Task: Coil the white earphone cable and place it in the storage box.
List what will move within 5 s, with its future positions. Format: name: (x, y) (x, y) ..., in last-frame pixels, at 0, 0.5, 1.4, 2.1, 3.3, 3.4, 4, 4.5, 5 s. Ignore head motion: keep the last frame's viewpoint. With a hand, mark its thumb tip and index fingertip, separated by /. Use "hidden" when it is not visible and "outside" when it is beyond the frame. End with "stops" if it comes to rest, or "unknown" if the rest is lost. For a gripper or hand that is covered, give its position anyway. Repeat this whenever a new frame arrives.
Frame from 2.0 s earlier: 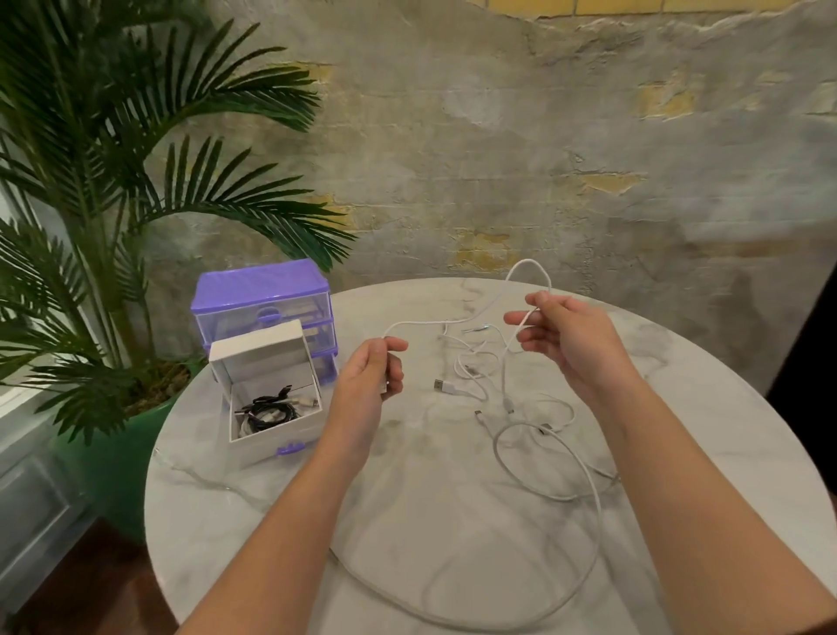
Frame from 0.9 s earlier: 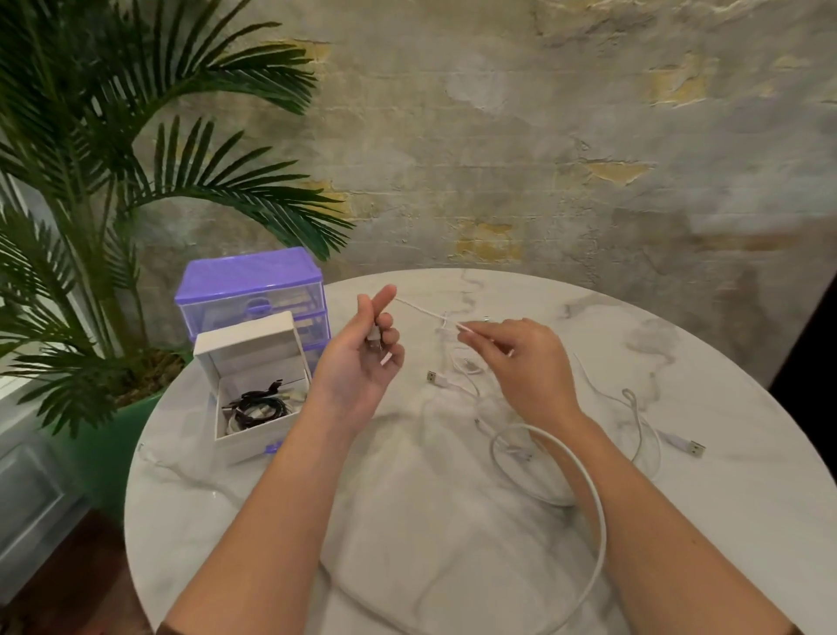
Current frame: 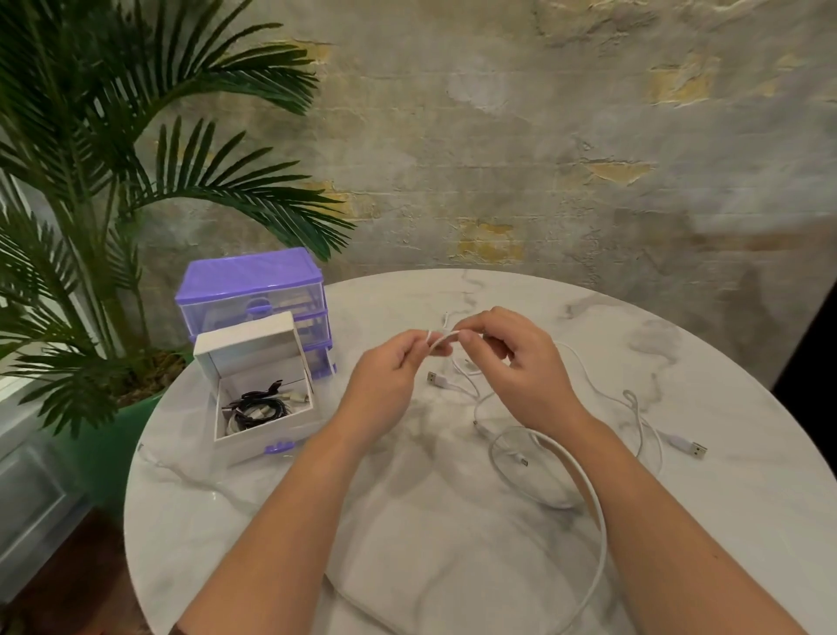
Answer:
thin white USB cable: (447, 336) (446, 331) (430, 321) (434, 348) (412, 323) (411, 323) (436, 336) (447, 342) (462, 353)
left hand: (425, 340)/(450, 339) (426, 327)/(440, 357) (363, 300)/(375, 289) (411, 317)/(434, 323) (383, 305)/(388, 300) (393, 318)/(396, 299) (422, 327)/(436, 335) (435, 335)/(444, 352) (433, 345)/(456, 343)
right hand: (464, 328)/(451, 339) (467, 322)/(470, 325) (476, 329)/(471, 344) (474, 348)/(483, 363) (472, 341)/(450, 335) (473, 342)/(448, 317) (457, 335)/(440, 323) (460, 350)/(458, 351) (476, 351)/(479, 364)

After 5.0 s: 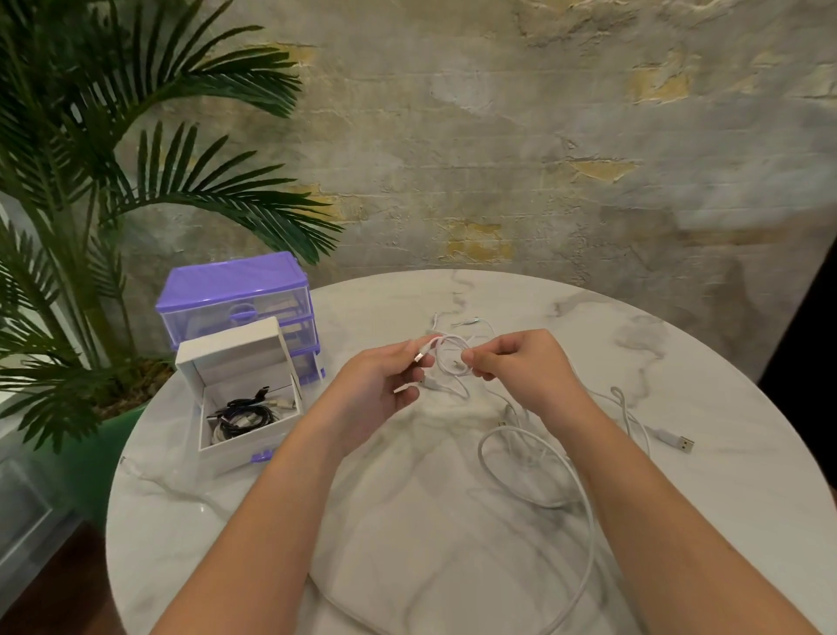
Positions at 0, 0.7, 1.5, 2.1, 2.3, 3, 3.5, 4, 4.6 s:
thin white USB cable: (450, 354) (441, 348) (437, 342) (409, 314) (413, 315) (442, 333) (450, 340) (395, 318) (428, 325)
left hand: (420, 347)/(443, 344) (434, 350)/(434, 343) (422, 341)/(433, 342) (388, 318)/(399, 313) (393, 320)/(407, 313) (426, 340)/(438, 336) (434, 345)/(444, 342) (373, 314)/(380, 311) (413, 325)/(421, 321)
right hand: (464, 351)/(467, 364) (451, 349)/(453, 356) (454, 340)/(451, 339) (460, 361)/(467, 373) (483, 337)/(492, 366) (473, 318)/(467, 327) (440, 371)/(448, 338) (483, 394)/(468, 384) (442, 352)/(441, 343)

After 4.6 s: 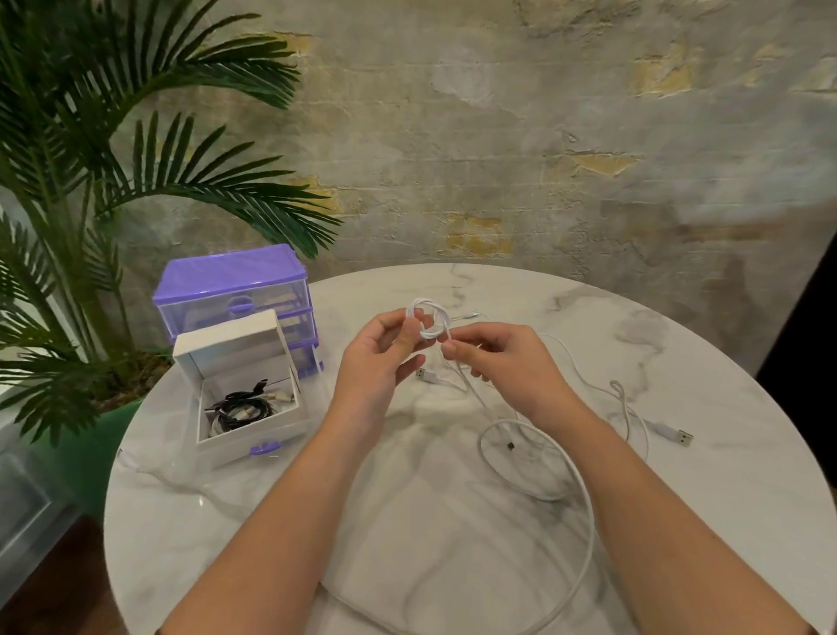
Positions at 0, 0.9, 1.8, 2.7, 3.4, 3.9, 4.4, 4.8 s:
thin white USB cable: (428, 318) (427, 336) (446, 345) (402, 329) (426, 336) (421, 336) (427, 357) (427, 356)
left hand: (413, 318)/(420, 314) (406, 323)/(424, 330) (428, 331)/(437, 325) (378, 313)/(395, 327) (411, 314)/(416, 313) (409, 318)/(415, 318) (433, 332)/(439, 350) (428, 334)/(437, 338)
right hand: (442, 346)/(441, 336) (467, 350)/(454, 348) (476, 328)/(465, 335) (476, 387)/(458, 365) (443, 369)/(438, 362) (454, 345)/(451, 350) (463, 330)/(454, 318) (468, 339)/(452, 329)

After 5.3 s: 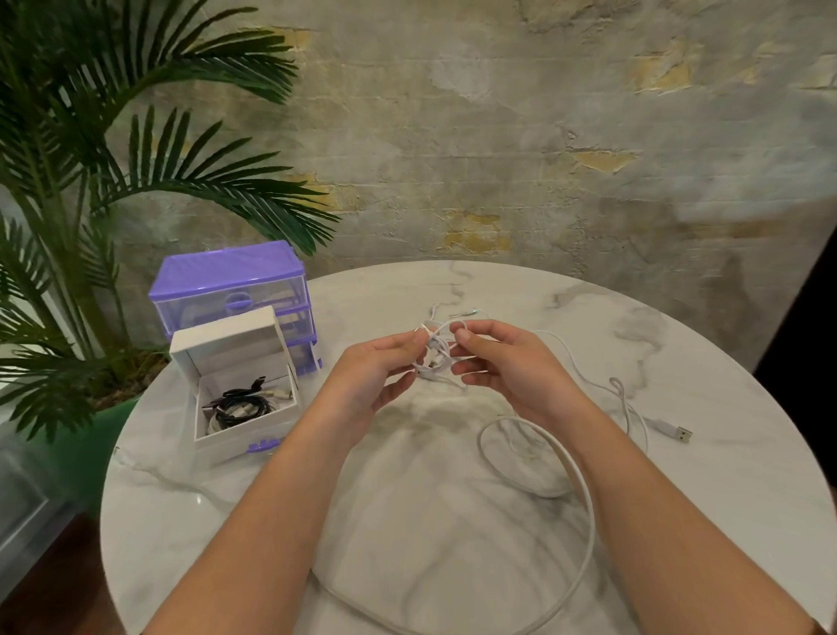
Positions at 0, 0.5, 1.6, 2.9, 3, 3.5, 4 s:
thin white USB cable: (438, 348) (431, 345) (420, 346) (429, 337) stops
left hand: (430, 332)/(439, 336) (419, 325)/(428, 324) (410, 317)/(428, 316) (415, 328)/(425, 327) (413, 330)/(425, 329) (419, 330)/(427, 327) (419, 331)/(422, 323)
right hand: (456, 335)/(448, 332) (431, 368)/(438, 329) (440, 360)/(440, 364) (450, 342)/(443, 334) (450, 338)/(443, 331) (456, 334)/(454, 321) (438, 338)/(431, 326)

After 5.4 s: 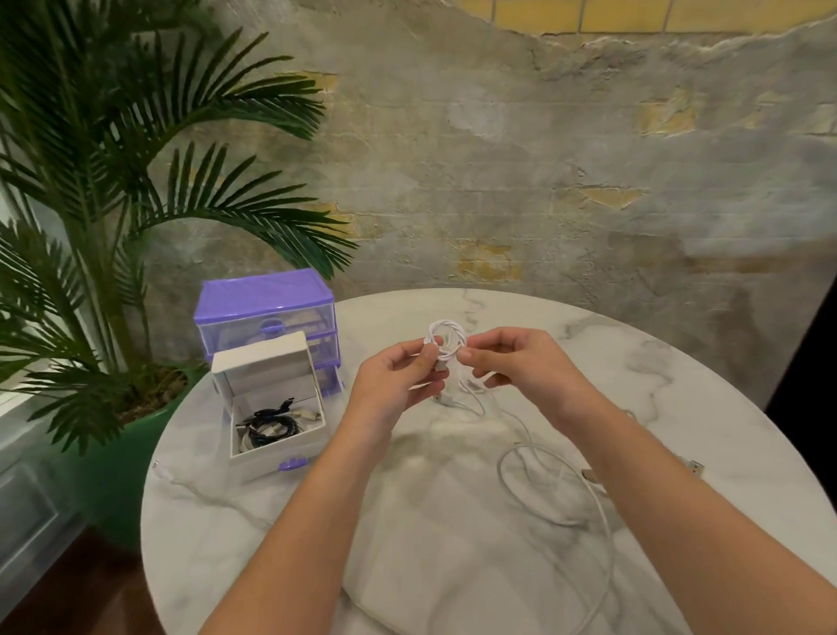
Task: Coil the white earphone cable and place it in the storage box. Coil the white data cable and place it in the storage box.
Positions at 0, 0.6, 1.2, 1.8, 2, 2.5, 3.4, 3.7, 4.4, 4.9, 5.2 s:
thin white USB cable: (446, 339) (335, 346) (255, 402) (253, 422) (260, 420) stops
long thick off-white data cable: (611, 566) (611, 566) (611, 566) (611, 566) (611, 566) (611, 566) (573, 486) (615, 473) (599, 510) (632, 467) (667, 592)
left hand: (434, 346)/(440, 345) (315, 353)/(328, 355) (239, 422)/(227, 410) (236, 422)/(228, 408) (255, 419)/(247, 405) (426, 463)/(435, 457) (516, 372)/(539, 390) (501, 325)/(510, 349) (517, 327)/(516, 338) (467, 285)/(470, 331) (492, 286)/(476, 342)
right hand: (457, 358)/(461, 350) (349, 356)/(355, 350) (267, 382)/(288, 396) (270, 395)/(277, 408) (295, 413)/(308, 424) (489, 431)/(499, 412) (565, 329)/(542, 342) (627, 349)/(618, 366) (552, 289)/(535, 305) (635, 300)/(611, 320) (536, 315)/(523, 317)

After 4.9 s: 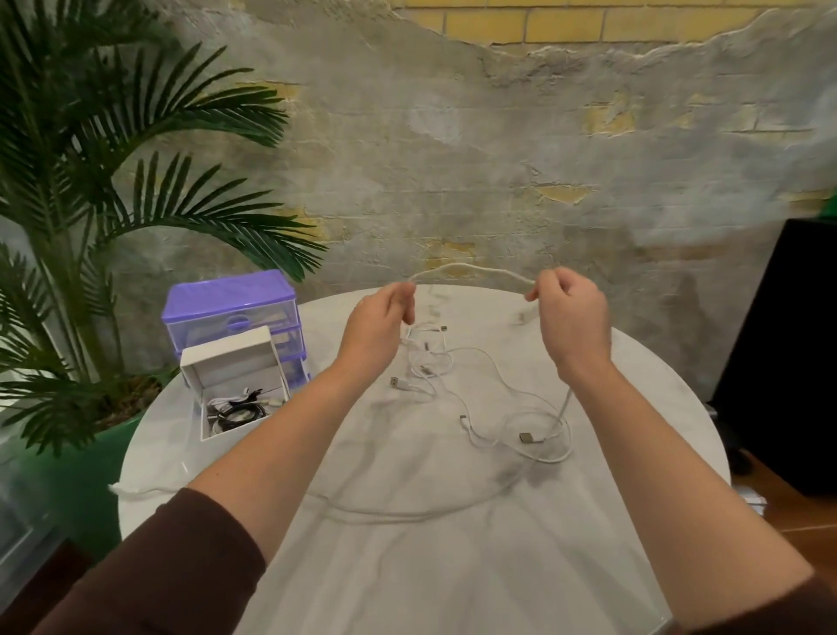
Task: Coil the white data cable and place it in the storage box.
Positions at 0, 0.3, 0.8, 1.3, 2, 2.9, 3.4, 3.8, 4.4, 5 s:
long thick off-white data cable: (556, 426) (580, 524) (593, 523) (403, 351) (380, 381) (412, 375) (392, 329) (373, 341) (400, 376) (416, 371)
left hand: (408, 275)/(414, 317) (428, 274)/(417, 325) (378, 295)/(387, 316) (340, 290)/(374, 273) (376, 340)/(403, 340) (407, 356)/(405, 384) (366, 321)/(378, 323) (349, 304)/(380, 298) (390, 339)/(412, 342) (413, 338)/(414, 373)
right hand: (548, 281)/(533, 299) (468, 298)/(460, 302) (486, 299)/(481, 302) (421, 373)/(431, 378) (391, 392)/(404, 408) (429, 333)/(435, 376) (450, 332)/(466, 374) (417, 385)/(420, 399) (419, 386)/(415, 406) (438, 336)/(446, 346)

